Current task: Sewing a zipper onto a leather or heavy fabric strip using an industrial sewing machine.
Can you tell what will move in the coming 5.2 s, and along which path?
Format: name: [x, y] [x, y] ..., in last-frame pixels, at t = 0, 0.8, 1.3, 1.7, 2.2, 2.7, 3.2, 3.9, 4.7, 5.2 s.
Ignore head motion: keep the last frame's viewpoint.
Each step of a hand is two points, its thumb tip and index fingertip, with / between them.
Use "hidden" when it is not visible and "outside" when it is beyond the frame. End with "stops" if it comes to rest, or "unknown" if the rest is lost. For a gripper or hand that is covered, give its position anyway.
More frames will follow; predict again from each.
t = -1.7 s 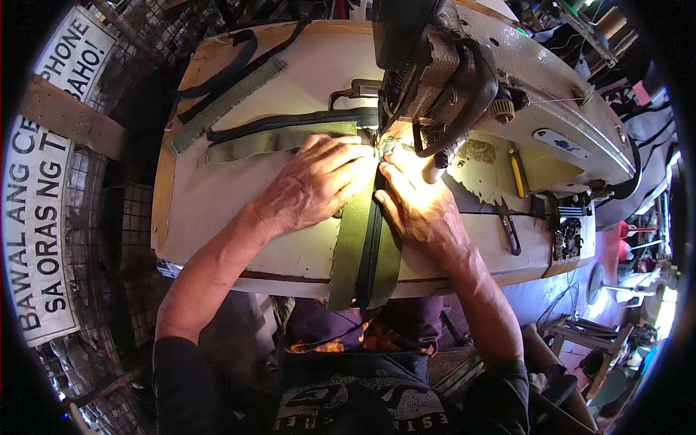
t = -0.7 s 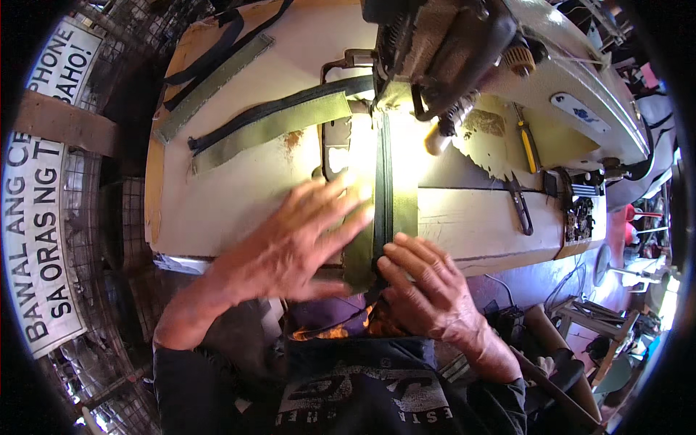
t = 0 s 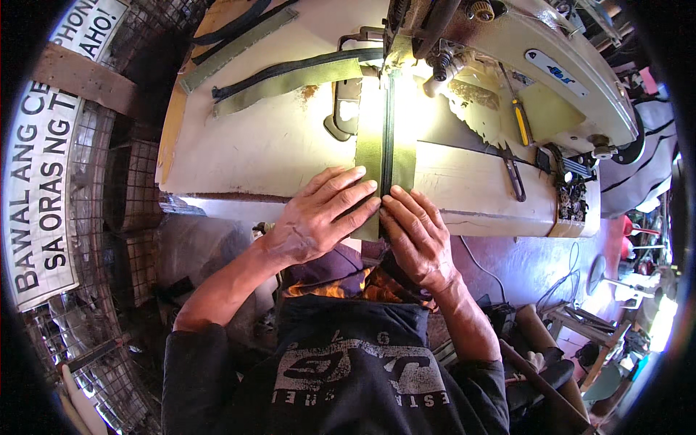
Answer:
green fabric strip with black zipper: [387, 158] [387, 154] [388, 153] [387, 152] [388, 150] [389, 150] [390, 139] [390, 116] [391, 105] [391, 106]
left hand: [349, 220]/[375, 200] [342, 215]/[370, 193] [380, 147]/[382, 120] [370, 147]/[374, 125] [371, 152]/[378, 128] [381, 149]/[383, 118] [375, 164]/[378, 135] [375, 160]/[381, 128] [374, 156]/[377, 128] [359, 182]/[373, 167]
right hand: [391, 238]/[385, 211] [385, 237]/[380, 204] [387, 242]/[381, 208] [387, 246]/[380, 211] [388, 241]/[380, 210] [388, 255]/[380, 210] [390, 234]/[383, 197] [394, 205]/[387, 173] [394, 184]/[395, 153] [396, 189]/[410, 171]

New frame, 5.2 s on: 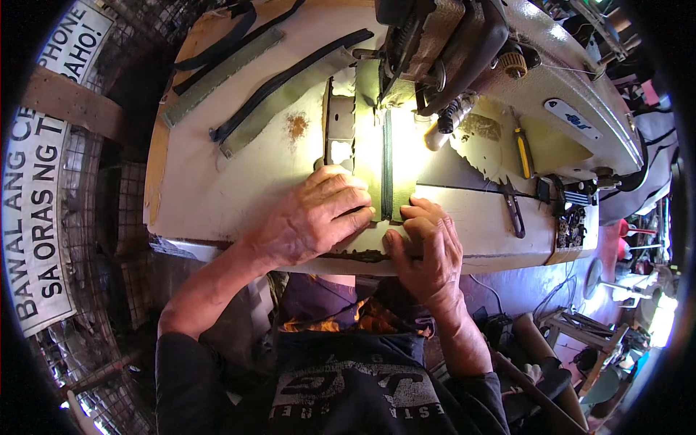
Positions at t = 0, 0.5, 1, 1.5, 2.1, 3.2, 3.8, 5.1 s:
green fabric strip with black zipper: [386, 144] [386, 143] [387, 142] [386, 143] [386, 144] [386, 143] [384, 129] [374, 98]
left hand: [353, 228]/[367, 212] [363, 222]/[371, 205] [363, 224]/[373, 208] [357, 233]/[371, 214] [357, 233]/[369, 216] [358, 227]/[373, 207] [369, 213]/[378, 184] [356, 180]/[368, 163]
right hand: [392, 233]/[406, 217] [393, 232]/[396, 212] [389, 229]/[394, 213] [396, 234]/[403, 206] [382, 244]/[389, 214] [372, 268]/[383, 218] [373, 268]/[382, 213] [371, 209]/[383, 157]

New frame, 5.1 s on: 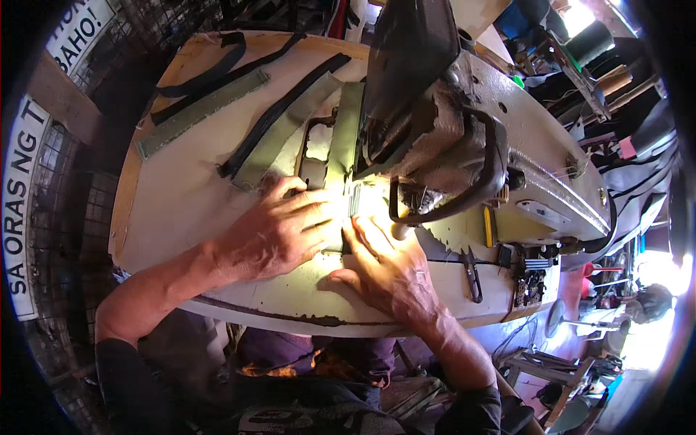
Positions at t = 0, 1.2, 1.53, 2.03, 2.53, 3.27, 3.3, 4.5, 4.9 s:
green fabric strip with black zipper: [348, 163] [355, 121] [353, 119] [355, 117] [355, 118] [354, 118] [353, 118] [353, 92] [355, 90]
left hand: [321, 245]/[334, 229] [330, 225]/[343, 207] [329, 228]/[340, 206] [334, 234]/[349, 190] [334, 237]/[348, 186] [340, 241]/[346, 186] [340, 241]/[345, 186] [353, 127]/[361, 100] [346, 134]/[357, 110]
right hand: [333, 275]/[350, 225] [613, 245]/[618, 229] [601, 169]/[600, 163] [607, 177]/[602, 158] [604, 180]/[602, 161] [612, 212]/[611, 194] [612, 219]/[613, 204] [604, 171]/[605, 169] [607, 205]/[608, 186]

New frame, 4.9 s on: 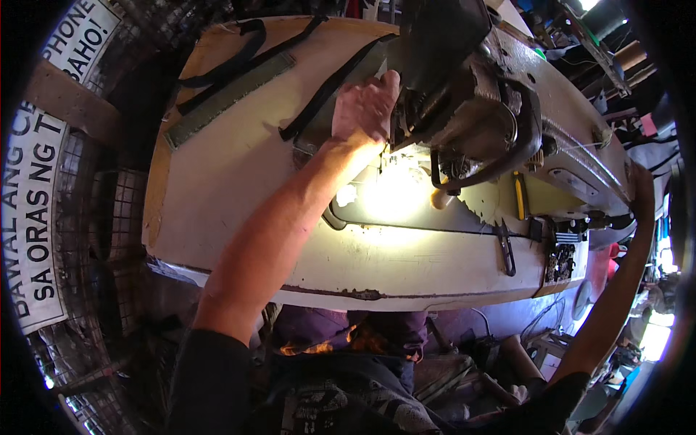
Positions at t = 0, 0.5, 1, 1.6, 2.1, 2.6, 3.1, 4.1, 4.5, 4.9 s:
left hand: [376, 111]/[384, 86] [377, 106]/[385, 79] [380, 112]/[383, 88] [380, 113]/[385, 91] [382, 110]/[388, 81] [383, 105]/[373, 72] [378, 106]/[369, 75] [370, 98]/[367, 74] [384, 111]/[387, 79] [384, 114]/[388, 89]
right hand: [632, 183]/[632, 162] [634, 211]/[630, 207] [638, 184]/[636, 173] [627, 210]/[631, 199] [638, 190]/[641, 174] [627, 207]/[637, 196] [628, 185]/[630, 164] [644, 185]/[643, 173] [629, 228]/[635, 215] [621, 221]/[627, 214]

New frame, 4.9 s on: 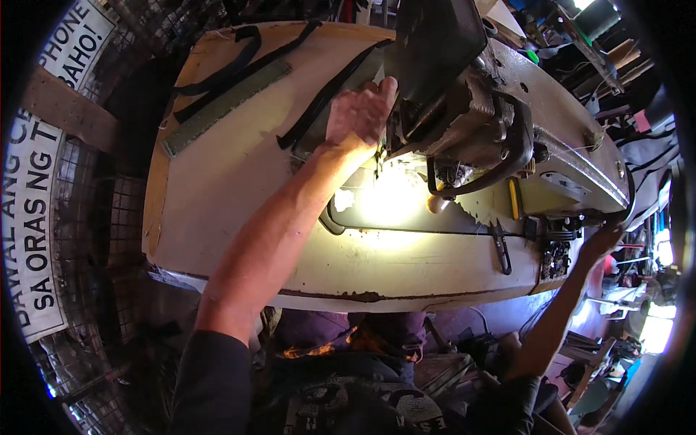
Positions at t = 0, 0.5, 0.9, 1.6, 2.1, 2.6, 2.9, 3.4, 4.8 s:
green fabric strip with black zipper: [380, 72] [376, 70] [379, 69] [321, 115] [368, 74] [366, 90] [337, 100] [293, 145] [289, 150]
black sewing machine handwheel: [631, 197] [630, 194] [630, 196] [627, 191] [628, 191] [632, 213] [632, 213] [632, 213] [628, 195]
left hand: [379, 118]/[382, 93] [382, 113]/[384, 88] [379, 113]/[380, 81] [311, 137]/[320, 120] [375, 109]/[382, 101] [348, 101]/[362, 84] [326, 115]/[335, 96] [312, 183]/[314, 162] [351, 194]/[367, 171]
right hand: [616, 217]/[621, 209] [618, 212]/[621, 203] [627, 195]/[632, 184] [625, 200]/[620, 196] [621, 199]/[625, 196] [376, 212]/[389, 172] [377, 211]/[389, 171] [366, 219]/[380, 178] [632, 183]/[631, 170]

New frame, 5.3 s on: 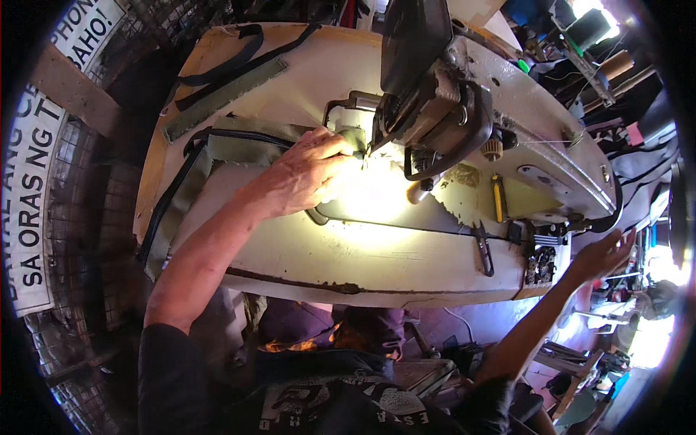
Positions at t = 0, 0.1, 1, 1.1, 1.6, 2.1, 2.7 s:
green fabric strip with black zipper: [281, 144] [281, 143] [280, 140] [281, 140] [285, 135] [286, 135] [278, 126]
left hand: [341, 183]/[356, 166] [341, 186]/[352, 170] [339, 189]/[361, 173] [340, 190]/[361, 175] [343, 188]/[359, 174] [344, 184]/[359, 172] [322, 168]/[345, 156]
right hand: [614, 227]/[625, 223] [538, 233]/[556, 219] [366, 214]/[366, 182] [366, 213]/[367, 182] [366, 213]/[368, 181] [484, 253]/[494, 239] [488, 252]/[491, 237]

